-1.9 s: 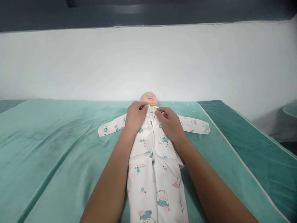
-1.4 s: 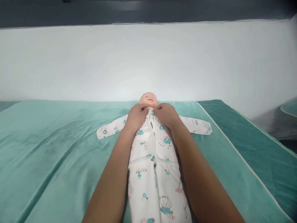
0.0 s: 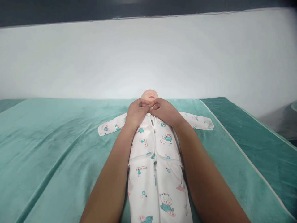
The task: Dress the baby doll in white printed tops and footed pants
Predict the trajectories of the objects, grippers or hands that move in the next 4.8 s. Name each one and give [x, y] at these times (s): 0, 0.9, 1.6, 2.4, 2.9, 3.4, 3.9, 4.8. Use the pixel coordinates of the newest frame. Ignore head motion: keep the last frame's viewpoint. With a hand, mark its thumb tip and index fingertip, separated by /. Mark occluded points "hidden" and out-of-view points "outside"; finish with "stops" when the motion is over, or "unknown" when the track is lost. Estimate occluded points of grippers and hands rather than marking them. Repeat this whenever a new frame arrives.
left hand: [151, 107]/[150, 105] [144, 109]/[151, 107] [144, 108]/[151, 105] [147, 112]/[148, 114] [152, 116]/[150, 119] [151, 114]/[152, 119] [152, 114]/[153, 120] [154, 118]/[155, 123]
right hand: [151, 112]/[151, 107] [158, 113]/[162, 117] [155, 116]/[152, 114] [161, 120]/[154, 116] [156, 122]/[160, 119] [161, 114]/[161, 117] [158, 118]/[157, 117] [157, 124]/[154, 121]

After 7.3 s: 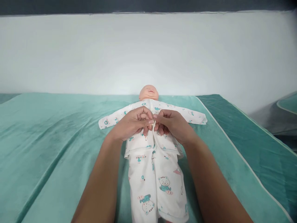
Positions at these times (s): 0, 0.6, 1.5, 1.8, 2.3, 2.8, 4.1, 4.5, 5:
left hand: [155, 121]/[152, 121] [156, 122]/[154, 122] [150, 126]/[152, 123] [152, 124]/[150, 128] [155, 128]/[151, 128] [150, 129]/[151, 128] [150, 129]/[153, 125] [151, 127]/[152, 122] [151, 121]/[151, 126]
right hand: [152, 116]/[159, 124] [152, 114]/[159, 123] [154, 129]/[157, 126] [156, 130]/[156, 129] [152, 130]/[156, 129] [154, 129]/[156, 129] [154, 129]/[156, 128] [153, 130]/[157, 127] [160, 114]/[162, 116]

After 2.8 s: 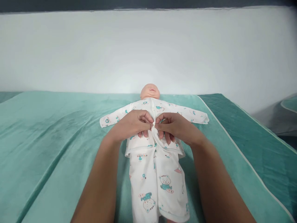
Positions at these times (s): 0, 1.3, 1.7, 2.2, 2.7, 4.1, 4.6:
left hand: [151, 127]/[152, 127] [151, 127]/[154, 124] [152, 125]/[154, 120] [153, 119]/[152, 124] [150, 109]/[158, 104] [147, 107]/[154, 99] [147, 107]/[154, 99]
right hand: [155, 128]/[157, 127] [155, 128]/[157, 127] [155, 129]/[158, 126] [162, 113]/[163, 115] [154, 115]/[152, 105] [153, 105]/[147, 104] [158, 105]/[154, 101]

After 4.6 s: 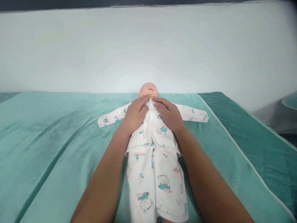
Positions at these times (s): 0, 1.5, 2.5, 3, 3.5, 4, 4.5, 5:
left hand: [145, 106]/[152, 98] [145, 106]/[152, 99] [119, 121]/[120, 109] [102, 123]/[104, 112] [98, 125]/[96, 114] [94, 121]/[94, 115] [98, 119]/[95, 112] [97, 133]/[97, 124]
right hand: [157, 104]/[152, 100] [154, 104]/[151, 101] [182, 114]/[181, 108] [201, 123]/[198, 116] [200, 123]/[199, 117] [201, 121]/[200, 115] [201, 120]/[199, 112] [186, 170]/[180, 154]

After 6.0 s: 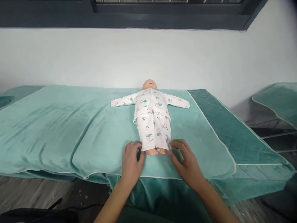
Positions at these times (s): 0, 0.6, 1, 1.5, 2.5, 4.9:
left hand: [142, 152]/[143, 149] [137, 151]/[138, 151] [134, 155]/[136, 153] [155, 148]/[159, 146] [144, 156]/[150, 149] unknown
right hand: [170, 153]/[167, 147] [155, 149]/[152, 151] [167, 157]/[162, 148] [168, 148]/[167, 148] [163, 155]/[162, 152] unknown

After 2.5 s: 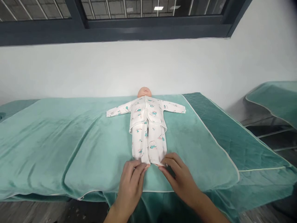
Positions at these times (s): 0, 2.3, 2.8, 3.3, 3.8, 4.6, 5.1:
bundle of white baby clothes: hidden hidden hidden [178, 111] [191, 134] [197, 134] [197, 134]

